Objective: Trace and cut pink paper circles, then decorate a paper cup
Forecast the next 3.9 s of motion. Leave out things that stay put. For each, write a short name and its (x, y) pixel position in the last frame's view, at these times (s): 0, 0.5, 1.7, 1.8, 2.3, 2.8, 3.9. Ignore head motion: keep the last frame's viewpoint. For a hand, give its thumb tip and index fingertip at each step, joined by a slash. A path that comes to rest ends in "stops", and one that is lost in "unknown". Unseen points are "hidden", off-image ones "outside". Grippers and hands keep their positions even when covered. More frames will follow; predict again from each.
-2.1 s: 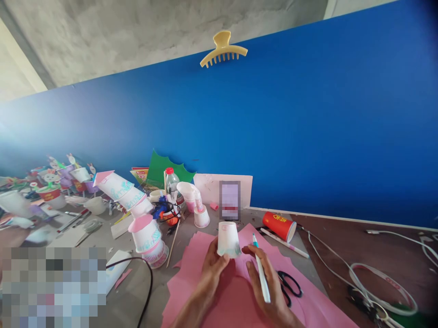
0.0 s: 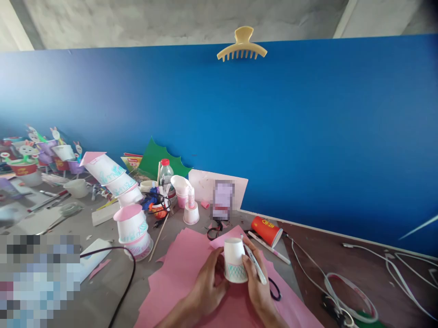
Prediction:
white paper cup with teal pattern: (235, 260) (235, 258) (230, 257) (229, 257) (229, 256) (227, 256) (224, 260)
left hand: (231, 276)/(229, 251) (231, 275)/(226, 246) (222, 273)/(218, 239) (221, 273)/(218, 239) (216, 272)/(220, 241) (217, 271)/(216, 240) (213, 265)/(214, 241)

